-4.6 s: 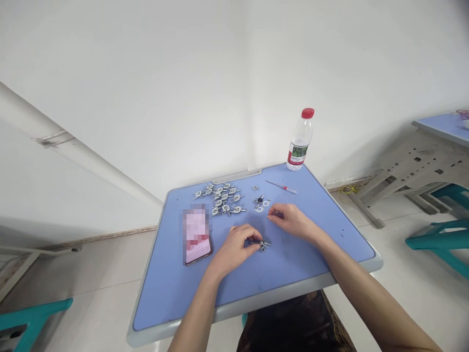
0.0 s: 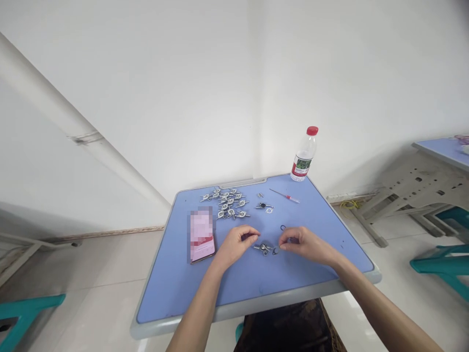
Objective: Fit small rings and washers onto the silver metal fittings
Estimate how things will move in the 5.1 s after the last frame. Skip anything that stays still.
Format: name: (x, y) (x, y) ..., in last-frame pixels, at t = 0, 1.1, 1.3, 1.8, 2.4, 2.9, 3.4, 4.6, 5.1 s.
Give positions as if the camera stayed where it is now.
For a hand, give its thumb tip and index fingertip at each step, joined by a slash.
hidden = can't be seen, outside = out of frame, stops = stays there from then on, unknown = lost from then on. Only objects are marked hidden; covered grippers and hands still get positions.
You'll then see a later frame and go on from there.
flat silver oval washer: (259, 235) (264, 246) (263, 246) hidden hidden hidden hidden hidden hidden
left hand: (258, 237)/(261, 237) (260, 250)/(267, 244) (264, 253)/(267, 245) (262, 248)/(264, 247) stops
right hand: (282, 246)/(281, 251) (272, 241)/(270, 246) (270, 241)/(271, 247) (278, 246)/(274, 246) (275, 246)/(272, 248) (276, 247)/(274, 250) (276, 248)/(274, 251) (277, 206)/(274, 208) (285, 215)/(282, 219)

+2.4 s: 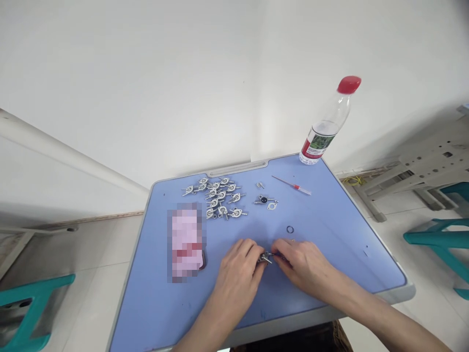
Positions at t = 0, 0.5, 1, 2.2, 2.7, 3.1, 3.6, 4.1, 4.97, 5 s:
tiny silver screw: hidden hidden hidden hidden hidden hidden hidden (270, 242) (265, 252) (265, 252)
right hand: (279, 254)/(275, 257) (280, 256)/(278, 260) (280, 257)/(278, 262) (281, 201)/(277, 202) (291, 212)/(287, 217) (292, 211)/(288, 214) (289, 213)/(285, 216) (273, 240)/(273, 247) (267, 252)/(267, 258) (267, 252)/(267, 257)

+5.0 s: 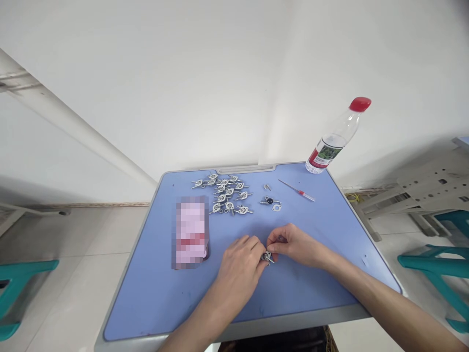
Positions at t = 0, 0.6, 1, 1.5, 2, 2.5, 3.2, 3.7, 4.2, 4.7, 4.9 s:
tiny silver screw: (267, 249) (279, 262) (274, 255) (269, 247) (264, 249) (266, 251) (269, 254) (268, 253) hidden hidden hidden
left hand: (265, 259)/(268, 260) (261, 256)/(261, 257) stops
right hand: (270, 249)/(270, 255) (288, 255)/(286, 262) (284, 257)/(280, 265) (274, 245)/(270, 250) (270, 246)/(265, 252) (271, 246)/(265, 254) (277, 254)/(274, 261) (277, 249)/(272, 255) (283, 228)/(276, 235) (287, 228)/(281, 240) (282, 233)/(278, 244)

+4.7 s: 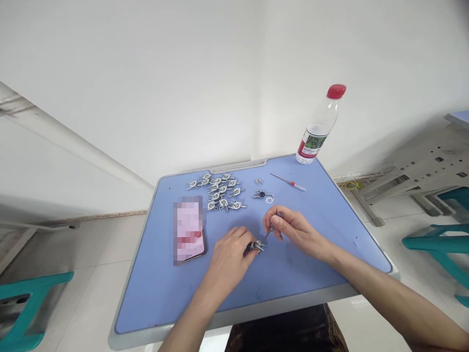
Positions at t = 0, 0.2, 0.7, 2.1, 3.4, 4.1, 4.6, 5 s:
small precision screwdriver: (271, 229) (267, 233) (264, 236) (268, 230) (269, 229) (306, 191) hidden hidden
left hand: (256, 249)/(256, 250) (256, 248)/(256, 249) (257, 248)/(256, 249) (256, 250)/(260, 246) (256, 249)/(259, 246) (251, 248)/(254, 232) (245, 236)/(250, 231) (245, 243)/(258, 235)
right hand: (272, 217)/(269, 229) (268, 222)/(266, 233) (264, 228)/(264, 238) (266, 237)/(249, 231) (266, 238)/(250, 228) (308, 175)/(300, 172) (275, 194)/(270, 194) (280, 203)/(277, 206)

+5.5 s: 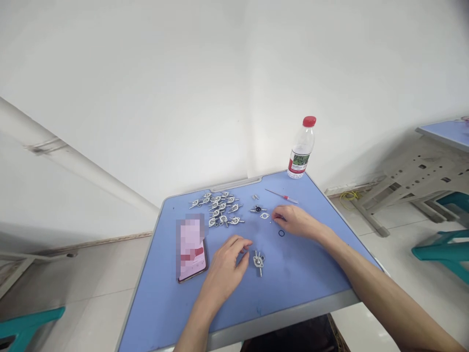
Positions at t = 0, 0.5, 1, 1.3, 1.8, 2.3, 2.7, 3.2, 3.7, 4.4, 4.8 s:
silver metal fitting: (259, 261) (259, 261) (259, 261) (259, 261) (259, 261) (259, 261) (259, 269) (262, 266) (268, 271) stops
tiny silver screw: hidden hidden (251, 252) (252, 250) (253, 248) (254, 247) (266, 228) (269, 236) (272, 242) hidden hidden
left hand: (244, 253)/(255, 247) (245, 251)/(254, 247) (255, 249)/(258, 259) (255, 249)/(253, 259) (253, 249)/(252, 258) (251, 248)/(254, 254) (252, 274)/(273, 261) (261, 270)/(264, 266) (262, 270)/(264, 271) stops
right hand: (279, 219)/(277, 224) (279, 220)/(278, 224) (256, 251)/(255, 255) (257, 249)/(255, 252) (257, 249)/(255, 252) (258, 245)/(258, 250) (269, 228)/(270, 230) (273, 235)/(273, 239) (278, 239)/(275, 244) (270, 262)/(269, 270) (272, 260)/(270, 270)

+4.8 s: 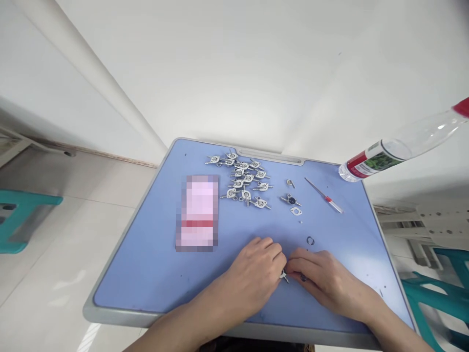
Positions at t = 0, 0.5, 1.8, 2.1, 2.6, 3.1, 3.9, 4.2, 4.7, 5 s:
silver metal fitting: (284, 276) (284, 276) (283, 268) stops
small precision screwdriver: hidden hidden hidden (340, 248) (333, 268) (321, 269) (318, 265) (316, 264) (323, 265) (320, 267)
left hand: (276, 270)/(277, 278) (276, 270)/(277, 279) (279, 271)/(276, 273) (277, 269)/(280, 270) (278, 269)/(281, 270) (281, 268)/(283, 270) stops
right hand: (298, 271)/(289, 278) (303, 271)/(287, 277) (294, 270)/(298, 277) (333, 249)/(319, 256) (340, 273)/(325, 275) (329, 286)/(314, 285) (315, 280)/(297, 269) (319, 277)/(295, 265) (321, 277)/(300, 268) (318, 280)/(293, 265)

